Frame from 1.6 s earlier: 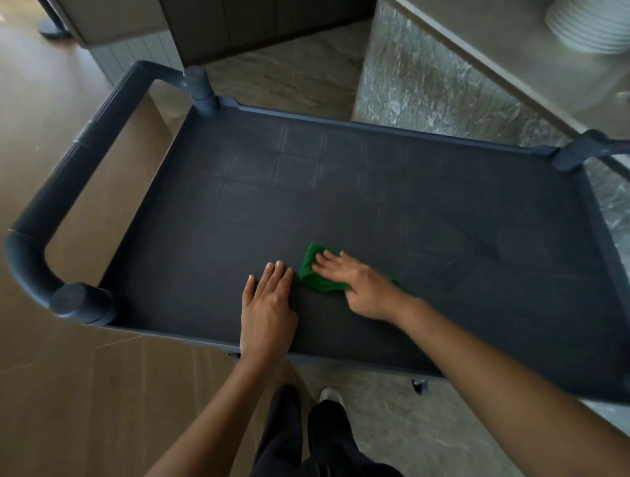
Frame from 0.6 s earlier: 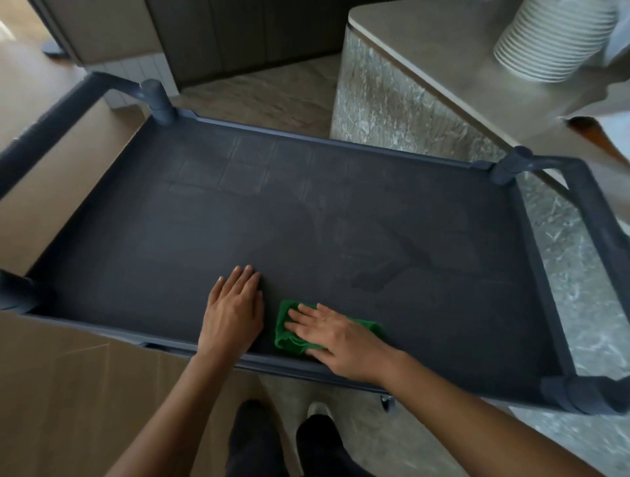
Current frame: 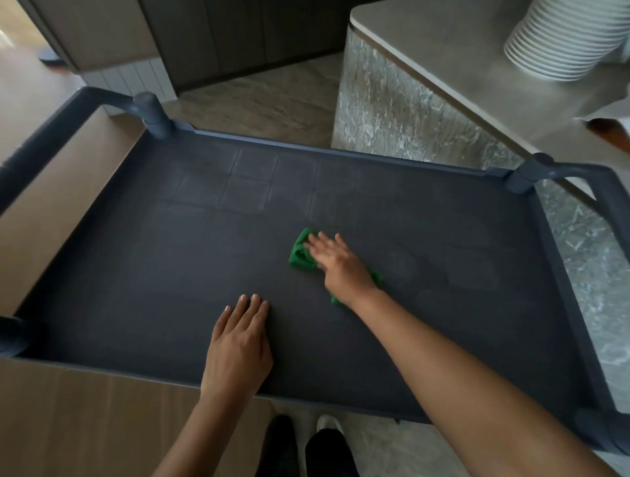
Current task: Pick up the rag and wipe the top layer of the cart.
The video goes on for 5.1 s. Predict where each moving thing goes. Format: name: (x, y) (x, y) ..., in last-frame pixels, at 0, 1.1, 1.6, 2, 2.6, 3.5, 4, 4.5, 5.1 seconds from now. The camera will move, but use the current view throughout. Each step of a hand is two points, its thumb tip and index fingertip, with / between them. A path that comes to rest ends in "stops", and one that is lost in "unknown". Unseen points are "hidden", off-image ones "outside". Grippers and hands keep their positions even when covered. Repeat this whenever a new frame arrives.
green rag: (320, 260) (326, 306) (329, 234) (336, 350) (330, 221) (328, 364) (398, 376) (396, 372) (369, 280)
left hand: (258, 332)/(259, 308) (257, 332)/(263, 300) (259, 325)/(265, 291) (256, 330)/(263, 295) (256, 330)/(263, 298) (257, 323)/(263, 290) (299, 321)/(295, 299) (336, 330)/(323, 296) (336, 333)/(325, 296)
right hand: (327, 258)/(309, 235) (338, 301)/(307, 281) (331, 238)/(319, 213) (344, 356)/(309, 335) (342, 227)/(322, 201) (351, 373)/(300, 350) (425, 384)/(369, 363) (390, 387)/(364, 362) (375, 276)/(352, 256)

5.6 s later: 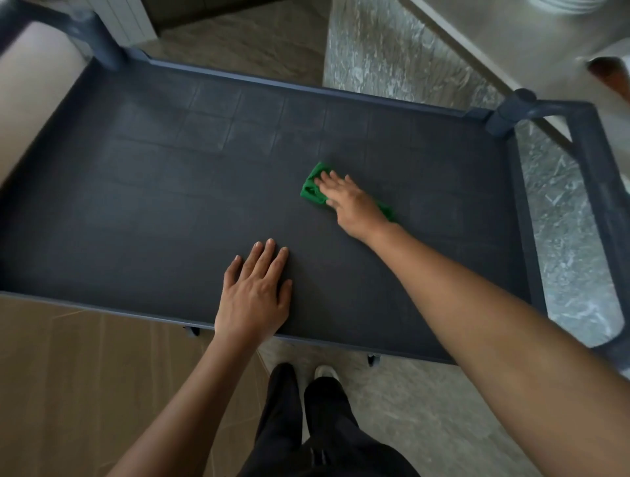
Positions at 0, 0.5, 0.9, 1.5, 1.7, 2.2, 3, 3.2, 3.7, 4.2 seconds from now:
green rag: (333, 193) (335, 286) (338, 181) (333, 252) (332, 300) (334, 219) (334, 272) (334, 309) (345, 196) (348, 197)
left hand: (287, 274)/(280, 240) (278, 272)/(278, 239) (278, 270)/(278, 238) (270, 275)/(278, 239) (268, 279)/(277, 239) (273, 274)/(277, 241) stops
right hand: (333, 199)/(320, 174) (341, 287)/(311, 272) (345, 183)/(327, 161) (334, 263)/(311, 243) (333, 305)/(305, 296) (347, 223)/(317, 207) (334, 280)/(307, 262) (339, 315)/(305, 308) (356, 198)/(331, 177) (357, 204)/(335, 178)

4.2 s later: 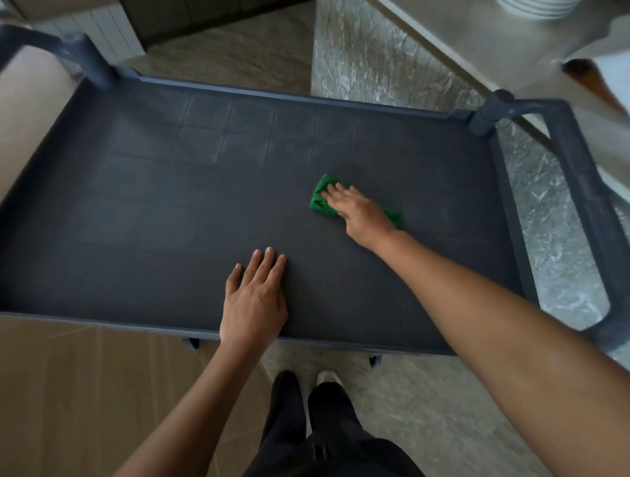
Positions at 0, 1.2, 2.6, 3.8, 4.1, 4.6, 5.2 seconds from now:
green rag: (342, 203) (402, 320) (384, 265) (374, 184) (377, 244) (387, 318) (377, 179)
left hand: (276, 283)/(277, 250) (346, 286)/(331, 257) (341, 287)/(331, 255) (345, 288)/(332, 254) (343, 287)/(332, 256) (339, 286)/(331, 256) (344, 287)/(331, 255)
right hand: (351, 209)/(328, 185) (407, 320)/(371, 313) (389, 271)/(360, 251) (375, 190)/(361, 169) (378, 255)/(355, 235) (394, 320)/(360, 316) (383, 186)/(365, 169)

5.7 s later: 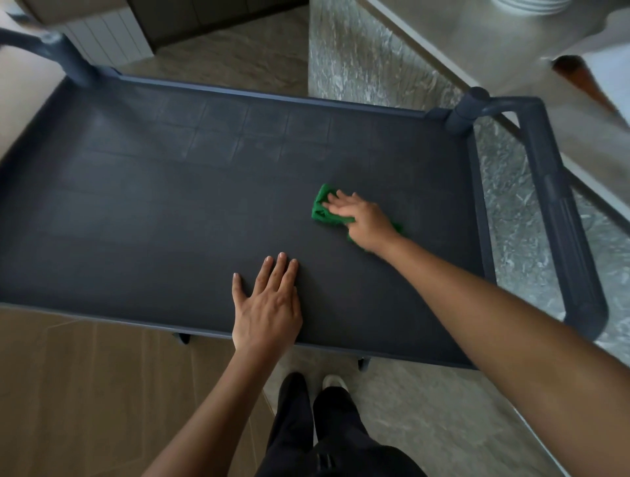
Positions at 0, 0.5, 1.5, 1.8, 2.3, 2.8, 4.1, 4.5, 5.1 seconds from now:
green rag: (344, 211) (344, 321) (389, 319) (382, 266) (382, 178) (385, 260) (384, 186) (382, 214) (389, 329)
left hand: (291, 285)/(289, 255) (292, 286)/(290, 255) (338, 293)/(334, 258) (339, 291)/(335, 258) (339, 289)/(335, 258) (333, 289)/(335, 259) (333, 290)/(334, 259) stops
right hand: (354, 229)/(328, 206) (353, 327)/(315, 317) (407, 326)/(364, 309) (399, 273)/(364, 250) (397, 185)/(369, 164) (399, 278)/(363, 246) (397, 195)/(373, 172) (396, 228)/(367, 197) (409, 342)/(364, 323)

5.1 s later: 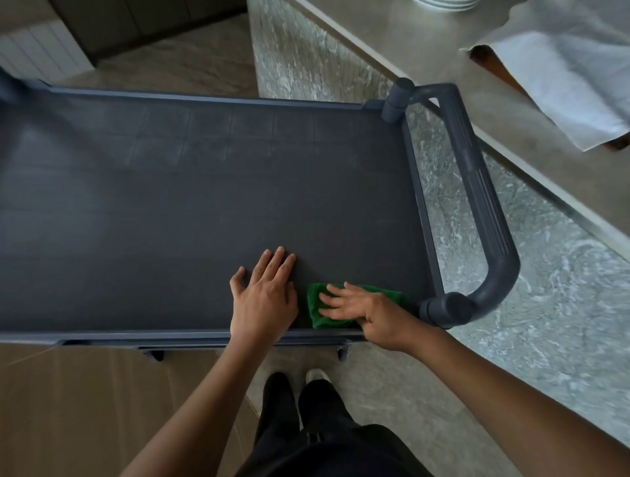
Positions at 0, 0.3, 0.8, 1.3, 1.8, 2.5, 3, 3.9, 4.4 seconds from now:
green rag: (345, 306) (344, 296) (335, 181) (338, 202) (343, 300) (372, 299) (377, 291) (380, 173) (385, 226)
left hand: (288, 281)/(287, 250) (289, 280)/(287, 249) (288, 279)/(287, 249) (291, 279)/(290, 250) (291, 281)/(288, 251) (296, 280)/(294, 249) (318, 277)/(312, 244) stops
right hand: (365, 315)/(321, 303) (359, 300)/(321, 287) (345, 190)/(324, 171) (352, 220)/(323, 196) (363, 317)/(320, 292) (389, 315)/(374, 275) (380, 287)/(377, 261) (385, 165)/(382, 162) (388, 231)/(388, 213)

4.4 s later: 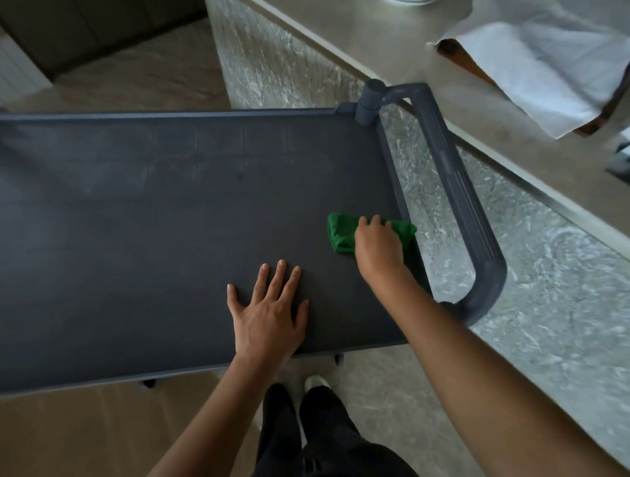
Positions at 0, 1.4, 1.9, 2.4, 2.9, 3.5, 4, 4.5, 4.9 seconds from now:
green rag: (367, 234) (361, 179) (369, 262) (372, 276) (360, 178) (363, 292) (330, 322) (313, 209) (310, 181)
left hand: (304, 296)/(293, 262) (304, 296)/(293, 262) (304, 296)/(292, 262) (303, 296)/(292, 262) (303, 295)/(292, 261) (300, 294)/(293, 261) (242, 306)/(235, 273) stops
right hand: (371, 239)/(369, 220) (365, 170)/(362, 173) (372, 267)/(368, 245) (375, 268)/(370, 249) (362, 172)/(359, 175) (364, 295)/(359, 273) (335, 331)/(326, 301) (309, 199)/(310, 196) (312, 184)/(309, 186)

